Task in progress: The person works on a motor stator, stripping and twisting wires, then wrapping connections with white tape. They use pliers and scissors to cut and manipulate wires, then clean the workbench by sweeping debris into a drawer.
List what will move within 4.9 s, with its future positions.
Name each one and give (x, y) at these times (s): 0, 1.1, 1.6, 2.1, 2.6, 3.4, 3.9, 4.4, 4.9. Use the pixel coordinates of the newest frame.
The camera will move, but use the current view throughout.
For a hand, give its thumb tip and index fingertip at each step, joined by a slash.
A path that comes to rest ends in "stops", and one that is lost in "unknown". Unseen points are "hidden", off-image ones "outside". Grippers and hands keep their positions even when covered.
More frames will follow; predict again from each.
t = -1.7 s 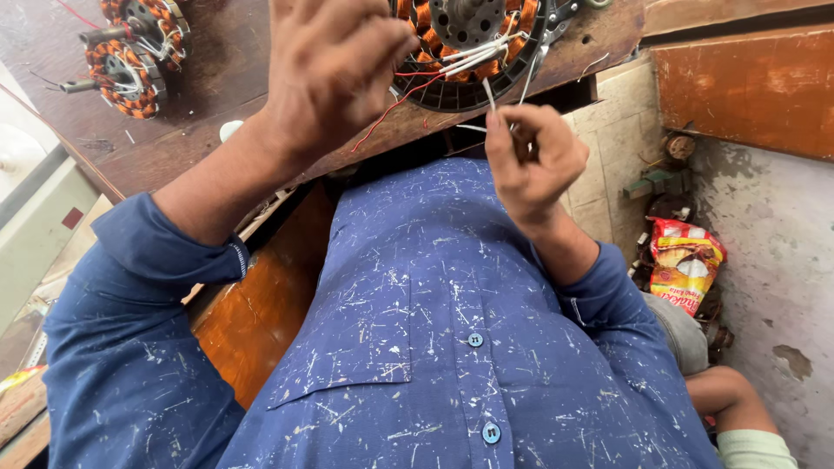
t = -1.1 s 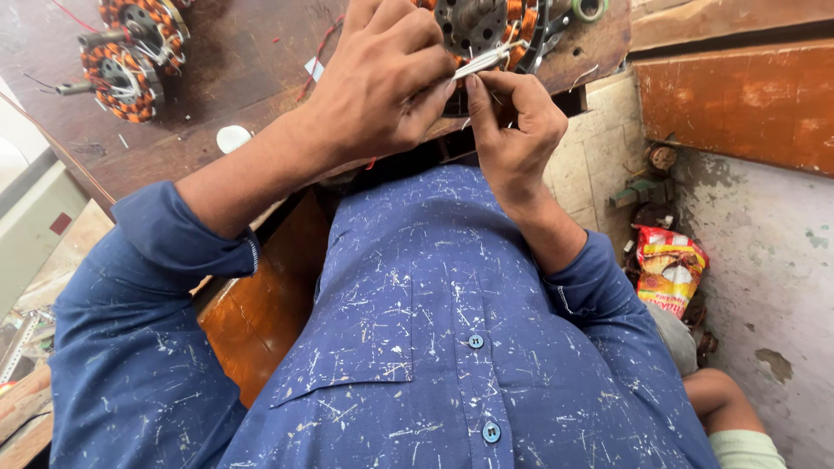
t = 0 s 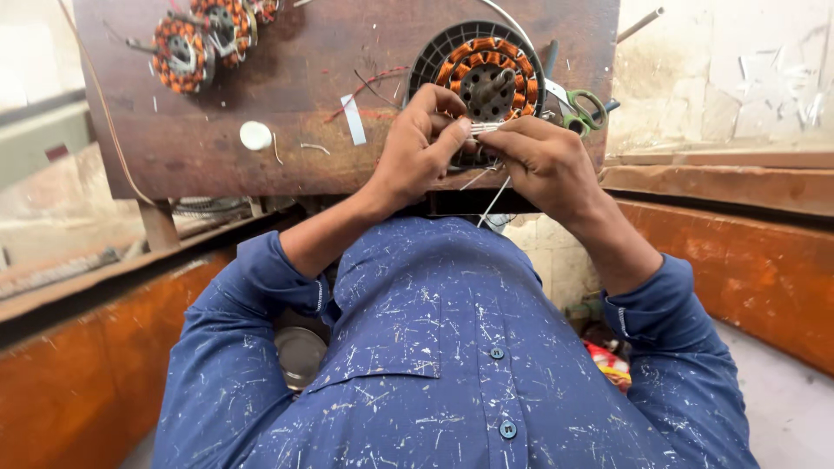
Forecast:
copper-wound motor stator: (489, 89) (479, 69) (478, 74) (475, 67) stops
green-handled scissors: (575, 106) (575, 106) (575, 106) (575, 106) (575, 106) (555, 76) (584, 115) (494, 158) (485, 139)
white tying string: (480, 176) (501, 115) (473, 169) (455, 130) (465, 127) (453, 127) (449, 151) (455, 166) (445, 175)
left hand: (467, 129)/(463, 114) (470, 105)/(469, 109) (455, 102)/(454, 89) (448, 144)/(459, 140) (445, 134)/(450, 132) (454, 122)/(447, 119) (448, 104)/(450, 92) (456, 117)/(448, 117) (445, 127)/(437, 131)
right hand: (496, 150)/(485, 134) (531, 93)/(509, 107) (470, 147)/(492, 143) (447, 190)/(455, 179) (467, 159)/(477, 159) (575, 106)/(585, 62) (566, 174)/(554, 141) (551, 184)/(465, 169) (522, 175)/(452, 142)

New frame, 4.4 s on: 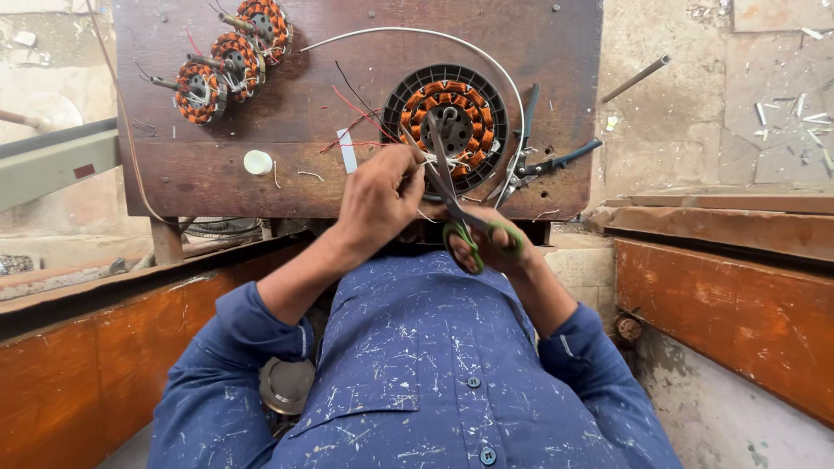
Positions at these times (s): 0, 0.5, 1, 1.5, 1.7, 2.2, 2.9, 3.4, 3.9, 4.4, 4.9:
copper-wound motor stator: (447, 126) (447, 126) (451, 133) (447, 115) (465, 140) (460, 137) (460, 127) (463, 145) (468, 144) (454, 145) (452, 145)
green-handled scissors: (456, 208) (442, 193) (523, 148) (535, 178) (535, 178) (535, 178) (535, 178) (535, 178) (545, 149) (508, 175) (532, 166)
left hand: (422, 170)/(413, 170) (414, 177)/(407, 180) (404, 142)/(394, 109) (410, 147)/(422, 140) (445, 88)/(451, 85) (442, 107)/(428, 101) (447, 147)/(455, 158) (461, 186)/(450, 190) (462, 103)/(466, 100) (476, 96)/(480, 93) (467, 109)/(471, 97)
right hand: (507, 235)/(434, 216) (474, 227)/(421, 191) (524, 174)/(535, 146) (432, 141)/(428, 125) (538, 86)/(527, 99) (521, 98)/(518, 96) (467, 161)/(448, 130) (470, 93)/(473, 86) (544, 184)/(564, 156) (484, 227)/(510, 173) (490, 217)/(528, 175)

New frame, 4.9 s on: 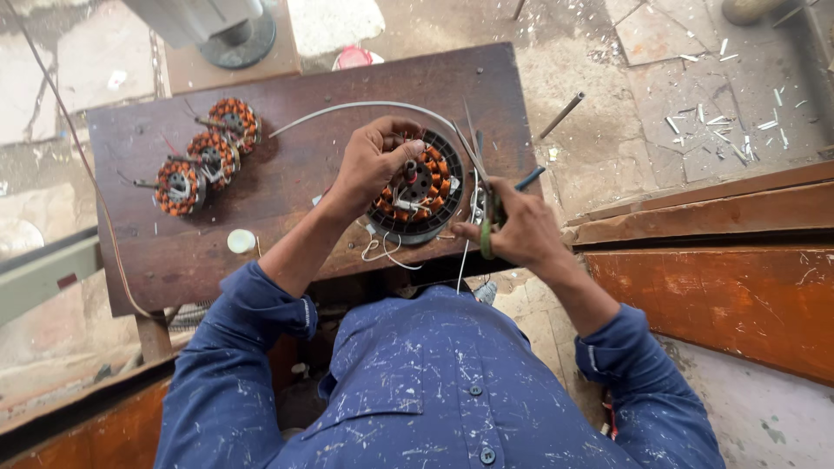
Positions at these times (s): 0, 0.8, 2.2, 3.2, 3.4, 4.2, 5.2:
copper-wound motor stator: (412, 180) (417, 186) (406, 170) (406, 170) (406, 170) (404, 171) (312, 227)
green-handled scissors: (483, 186) (466, 178) (474, 236) (498, 182) (491, 182) hidden hidden
left hand: (418, 147)/(420, 138) (416, 147)/(422, 136) (424, 190)/(430, 180) (440, 235)/(449, 212) (390, 254)/(384, 228) (289, 287)/(277, 272) (255, 266)/(210, 262)
right hand: (457, 237)/(484, 197) (460, 226)/(482, 186) (456, 283)/(470, 228) (490, 212)/(510, 183) (484, 196)/(491, 178) (433, 127)/(399, 133) (318, 207)/(296, 212)

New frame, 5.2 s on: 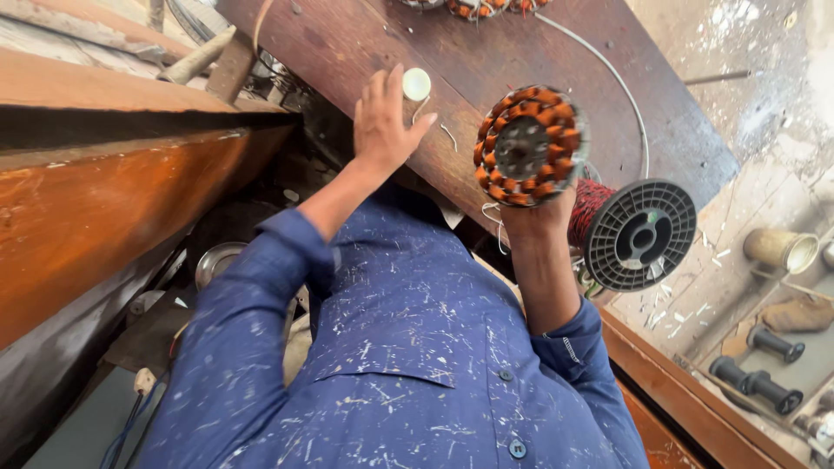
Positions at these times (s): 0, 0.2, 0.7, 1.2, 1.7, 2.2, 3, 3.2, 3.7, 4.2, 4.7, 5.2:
copper-wound motor stator: (528, 146) (474, 128) (448, 38) (461, 90) stops
long white sleeve tube: (619, 81) (619, 81) (619, 81) (619, 81) (619, 81) (619, 81) (619, 81) (591, 158) (519, 186) (526, 202) (503, 191) (489, 169)
small white round container: (416, 85) (404, 89) (365, 131) (502, 117) (468, 90) (440, 67) stops
wooden drawer: (557, 276) (557, 276) (557, 276) (557, 276) (557, 276) (557, 276) (557, 276) (557, 276) (557, 276) (557, 276) (557, 276) (518, 283)
left hand: (431, 114)/(398, 66) (417, 101)/(397, 70) (385, 136)/(365, 111) (533, 137)/(538, 99) (576, 91)/(569, 79) (531, 42)/(537, 36) (588, 142)/(599, 129) (580, 156)/(589, 150) (611, 282)/(607, 288) (573, 320)/(568, 313) (583, 306)/(589, 303) (569, 294)/(565, 303)
right hand: (568, 145)/(541, 124) (542, 117)/(508, 122) (444, 49)/(456, 23) (727, 320)/(741, 314) (691, 337)/(695, 331) (655, 314)/(658, 308) (629, 284)/(630, 287) (651, 236)/(647, 246) (563, 329)/(570, 328) (558, 348)/(567, 343) (536, 313)/(542, 303) (510, 315)/(514, 313)

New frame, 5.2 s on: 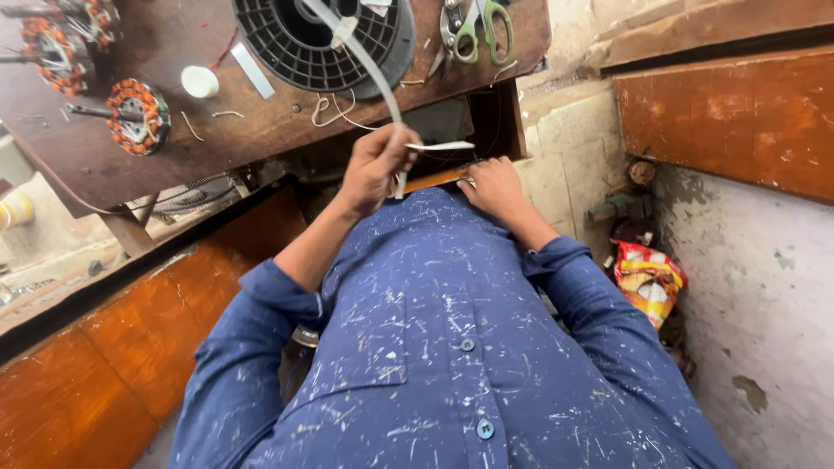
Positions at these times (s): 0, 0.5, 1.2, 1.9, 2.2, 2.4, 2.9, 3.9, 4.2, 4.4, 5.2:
green-handled scissors: (480, 23) (480, 23) (483, 15) (470, 10) (456, 1) (451, 29) (224, 266) hidden hidden hidden hidden
blue-handled cutting pliers: (453, 23) (453, 23) (453, 23) (439, 12) (422, 10) (406, 31) (211, 260) (179, 255) (167, 212) (180, 188) hidden
long white sleeve tube: (371, 72) (428, 157) hidden hidden hidden hidden hidden hidden hidden hidden hidden
white tying string: (334, 111) (334, 111) (334, 111) (334, 111) (334, 111) (334, 111) (334, 111) (334, 111) (334, 111) (334, 111) (299, 138)
wooden drawer: (456, 143) (466, 139) (434, 137) stops
left hand: (403, 135)/(417, 144) (418, 108)/(410, 109) (413, 172)/(407, 157) (381, 169)/(377, 155) (384, 168)/(382, 158) (381, 169)/(381, 160) (306, 187)/(315, 157) (190, 243)/(202, 239) (198, 191)/(216, 191) (200, 163)/(224, 161) (263, 192)/(265, 191)
right hand: (461, 183)/(469, 175) (486, 189)/(491, 165) (515, 17)/outside (525, 7)/outside (513, 2)/outside (511, 23)/outside (363, 207)/(348, 177) (210, 183)/(204, 162) (224, 112)/(234, 97) (226, 147)/(230, 136) (354, 145)/(357, 143)

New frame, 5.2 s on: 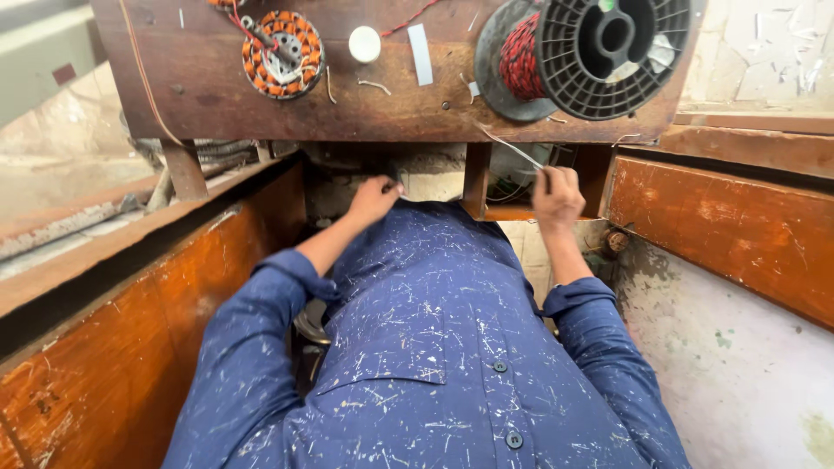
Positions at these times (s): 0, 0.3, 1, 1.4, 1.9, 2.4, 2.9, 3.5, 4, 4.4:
white insulation strip: (420, 55) (420, 55) (432, 142) (534, 168) hidden hidden hidden hidden hidden hidden
black spool of red wire: (573, 50) (573, 50) (573, 50) (573, 50) (573, 50) (549, 43) (567, 16) outside (661, 91) (622, 4)
left hand: (397, 183)/(392, 182) (417, 97)/(404, 73) (453, 158)/(465, 147) (507, 168)/(499, 144) (495, 89)/(482, 41) (491, 148)/(489, 122) (488, 166)/(487, 152) (488, 117)/(507, 134) outside (487, 97)/(503, 84)
right hand: (542, 169)/(546, 168) (576, 196)/(583, 192) (557, 206)/(567, 193) (552, 192)/(563, 177) (559, 212)/(569, 198) (611, 46)/outside (625, 24)/outside (724, 4)/outside (789, 125)/outside (728, 91)/(777, 38)

